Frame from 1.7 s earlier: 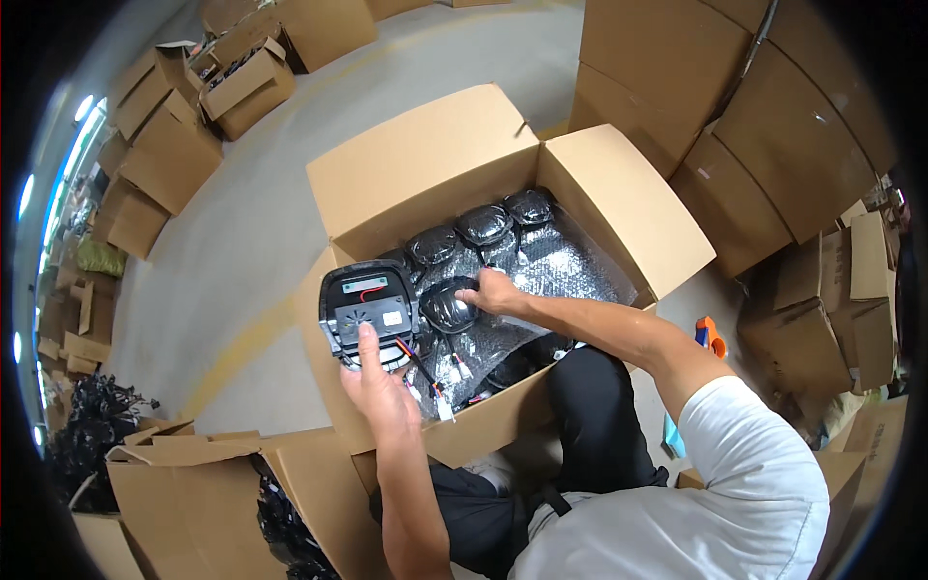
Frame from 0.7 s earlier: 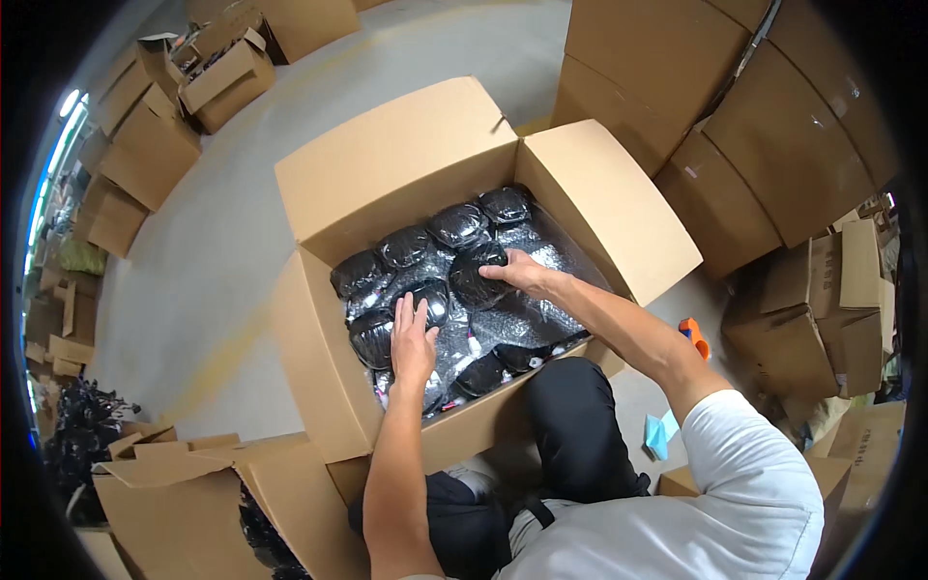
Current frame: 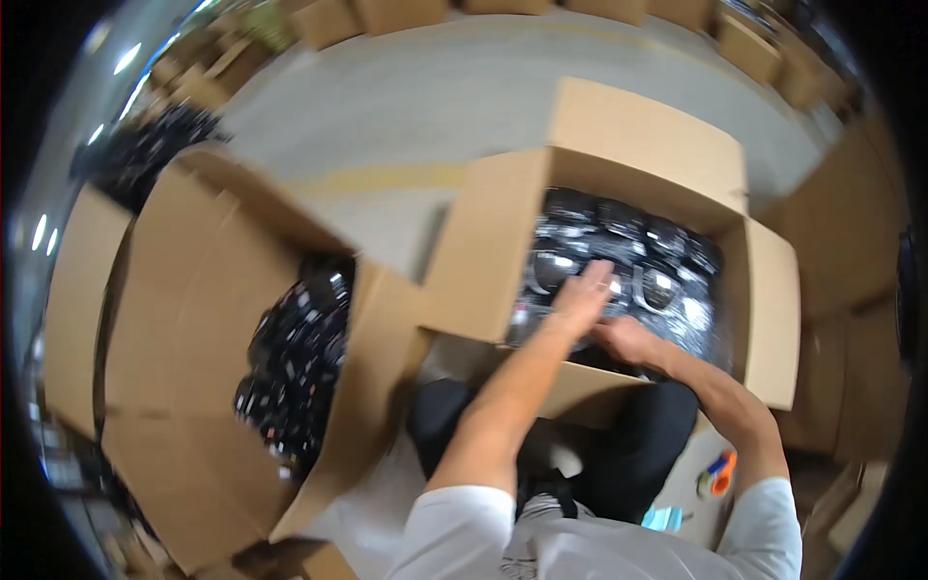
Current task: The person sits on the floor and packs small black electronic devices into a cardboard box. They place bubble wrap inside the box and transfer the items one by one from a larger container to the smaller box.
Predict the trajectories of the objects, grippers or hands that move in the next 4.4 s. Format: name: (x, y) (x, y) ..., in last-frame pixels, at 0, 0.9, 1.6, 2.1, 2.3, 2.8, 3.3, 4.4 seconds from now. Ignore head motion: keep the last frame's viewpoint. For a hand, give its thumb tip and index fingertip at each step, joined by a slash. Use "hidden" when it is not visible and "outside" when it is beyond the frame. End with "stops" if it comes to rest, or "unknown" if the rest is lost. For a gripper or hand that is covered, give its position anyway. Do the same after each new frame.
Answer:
black plastic-wrapped device: hidden hidden hidden (308, 294) (349, 295) (659, 449) (722, 313) (706, 303)
black plastic-wrapped device: hidden hidden (327, 282) (262, 253) (274, 216) (618, 201) (565, 216) (624, 275)
left hand: (605, 296)/(611, 277) (337, 312)/(349, 332) (345, 288)/(354, 294) (233, 267)/(263, 251) (227, 238)/(273, 210) (543, 209)/(575, 188) (517, 207)/(528, 196) (531, 239)/(534, 234)
right hand: (605, 345)/(590, 336) (669, 338)/(668, 341) (661, 345)/(662, 345) (635, 328)/(635, 320) (517, 344)/(520, 261) (665, 454)/(693, 434) (723, 289)/(740, 281) (617, 297)/(625, 274)

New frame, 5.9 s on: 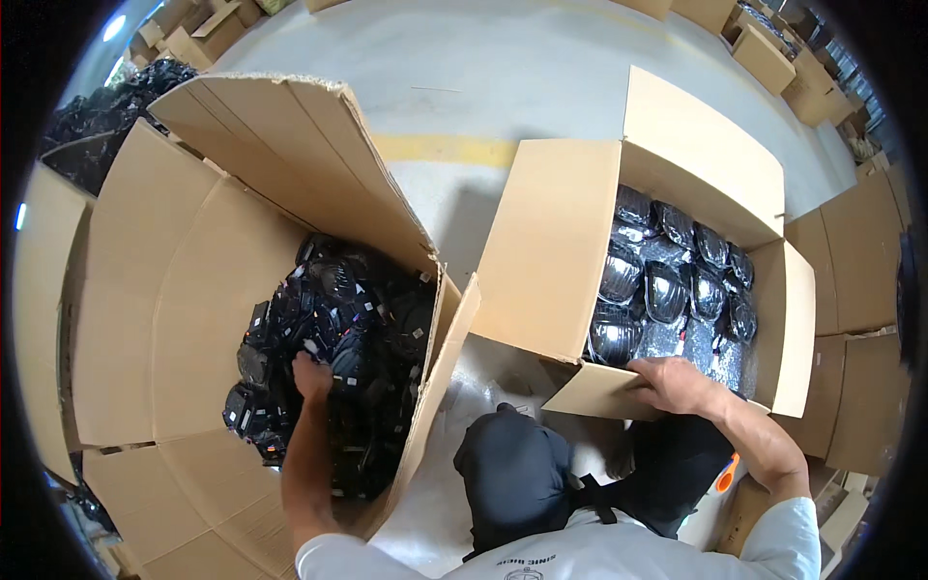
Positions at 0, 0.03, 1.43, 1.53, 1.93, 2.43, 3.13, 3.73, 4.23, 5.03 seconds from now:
black plastic-wrapped device: hidden hidden (647, 263) (654, 269) (714, 337) (698, 357) stops
black plastic-wrapped device: hidden hidden hidden hidden hidden hidden hidden (266, 375) (797, 321) (728, 370)
left hand: (324, 361)/(308, 356) (320, 360)/(305, 355) (665, 252)/(648, 256) (671, 256)/(655, 259) (731, 339)/(722, 305) (690, 337)/(678, 304) (338, 387)/(320, 387) (230, 432)/(227, 322) (752, 373)/(749, 335) (644, 445)/(645, 430)
right hand: (639, 395)/(635, 370) (637, 396)/(634, 369) (665, 351)/(660, 350) (663, 356)/(673, 354) (735, 372)/(736, 309) (709, 355)/(706, 367) (715, 366)/(727, 368) (719, 345)/(721, 301) (816, 333)/(797, 302) (721, 371)/(729, 353)

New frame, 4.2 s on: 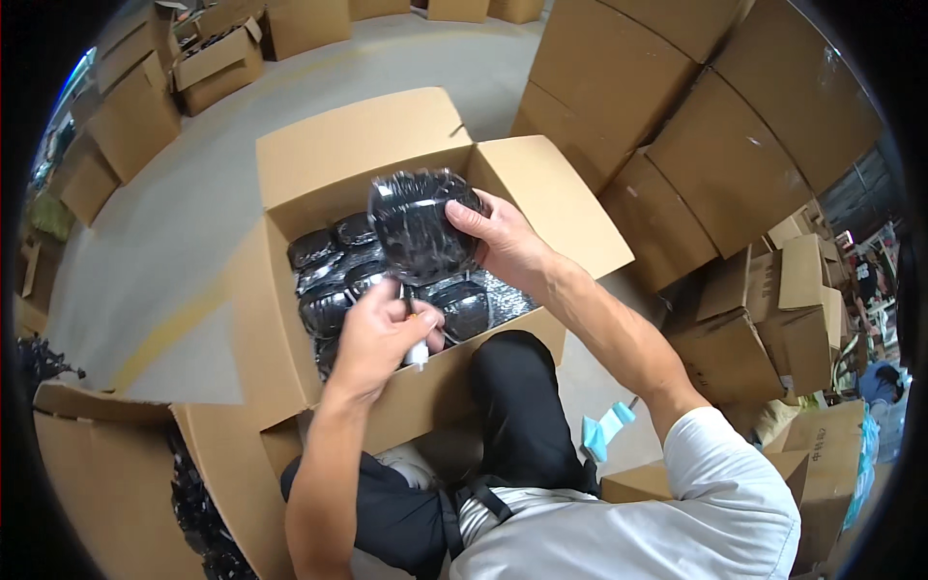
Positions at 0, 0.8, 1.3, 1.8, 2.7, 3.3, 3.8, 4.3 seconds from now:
black plastic-wrapped device: (425, 225) (507, 290) (497, 270) (507, 287) (507, 287) (507, 287) hidden hidden
bubble wrap sheet: hidden hidden (360, 524) (336, 551) (330, 365) (403, 247) (400, 275) (403, 280)
left hand: (419, 308)/(408, 276) (343, 443)/(329, 433) (375, 544)/(361, 548) outside (151, 375)/(149, 366) (328, 341)/(328, 343) (374, 374)/(366, 375) (197, 523)/(192, 525)
right hand: (449, 212)/(431, 204) (501, 297)/(498, 276) (499, 285)/(500, 268) (480, 289)/(478, 278) (340, 205)/(345, 196) (522, 249)/(521, 245) (533, 300)/(534, 296) (511, 286)/(531, 297)

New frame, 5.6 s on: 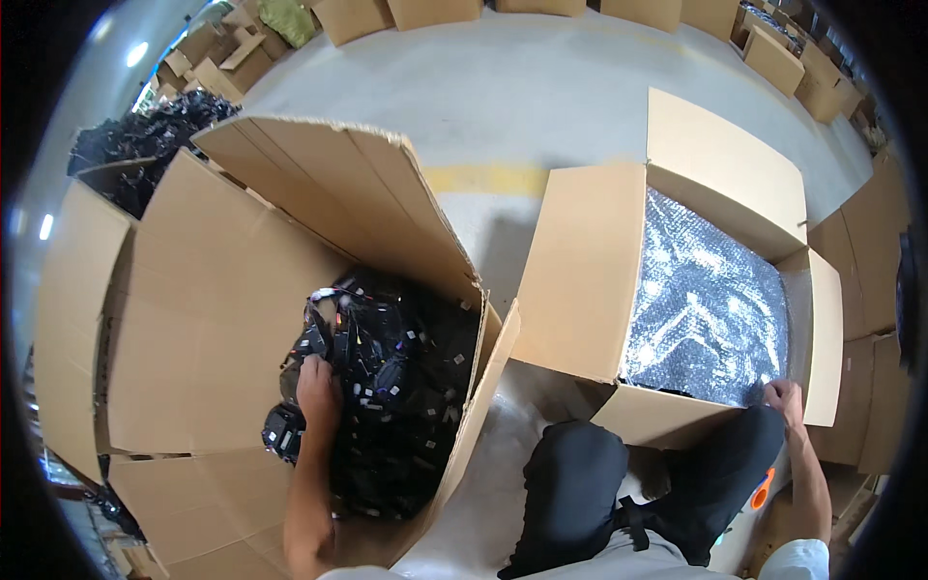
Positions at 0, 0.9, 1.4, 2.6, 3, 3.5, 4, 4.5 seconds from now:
black plastic-wrapped device: hidden (718, 423) (664, 209) (663, 221) stops
black plastic-wrapped device: hidden (686, 474) (665, 256) (707, 242) stops
black plastic-wrapped device: hidden hidden hidden hidden hidden (351, 294) (316, 306) (721, 359)
black plastic-wrapped device: hidden hidden hidden hidden hidden hidden (320, 380) (606, 419)
left hand: (332, 374)/(328, 371) (652, 486)/(668, 475) (678, 270)/(659, 249) (674, 288)/(650, 264) (367, 319)/(366, 313) (382, 316)/(384, 306) (337, 402)/(323, 352) (622, 429)/(615, 334)
right hand: (768, 381)/(771, 390) (715, 431)/(712, 404) (664, 217)/(658, 219) (714, 242)/(708, 249) (752, 306)/(747, 316) (744, 364)/(742, 363) (733, 335)/(732, 323) (738, 387)/(719, 301)

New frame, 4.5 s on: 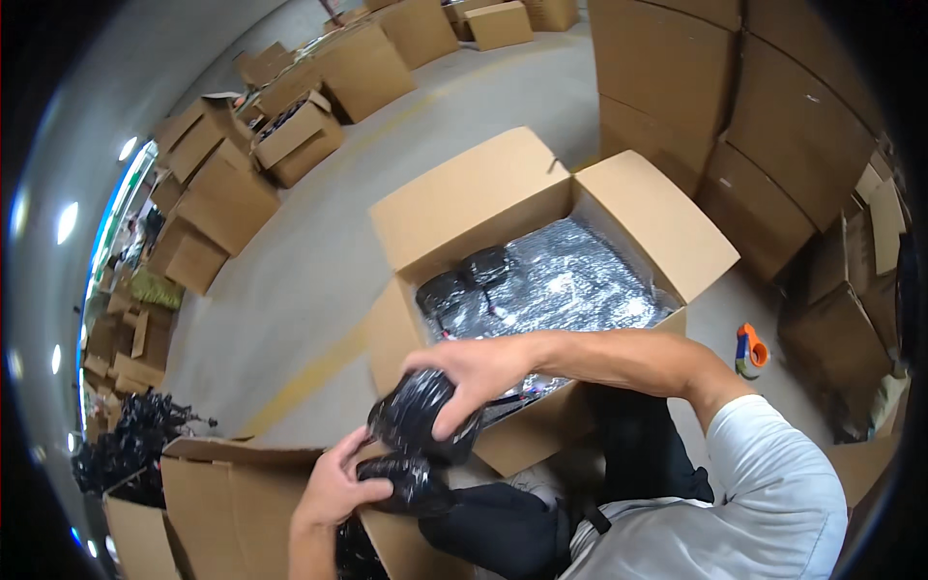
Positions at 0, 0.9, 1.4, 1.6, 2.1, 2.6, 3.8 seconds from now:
black plastic-wrapped device: (425, 413) (529, 246) stops
black plastic-wrapped device: (405, 483) (493, 338) (573, 232) (577, 226) (569, 226) stops
left hand: (395, 487)/(385, 434) (447, 338)/(449, 323) (469, 394)/(465, 381) (428, 518)/(428, 505) (367, 487)/(359, 509) (358, 508)/(360, 512) (427, 470)/(444, 459)
right hand: (442, 423)/(408, 378) (518, 335)/(504, 325) (575, 223)/(576, 228) (583, 221)/(587, 232) (611, 288)/(616, 292) (594, 299)/(599, 301) (467, 306)/(473, 306)

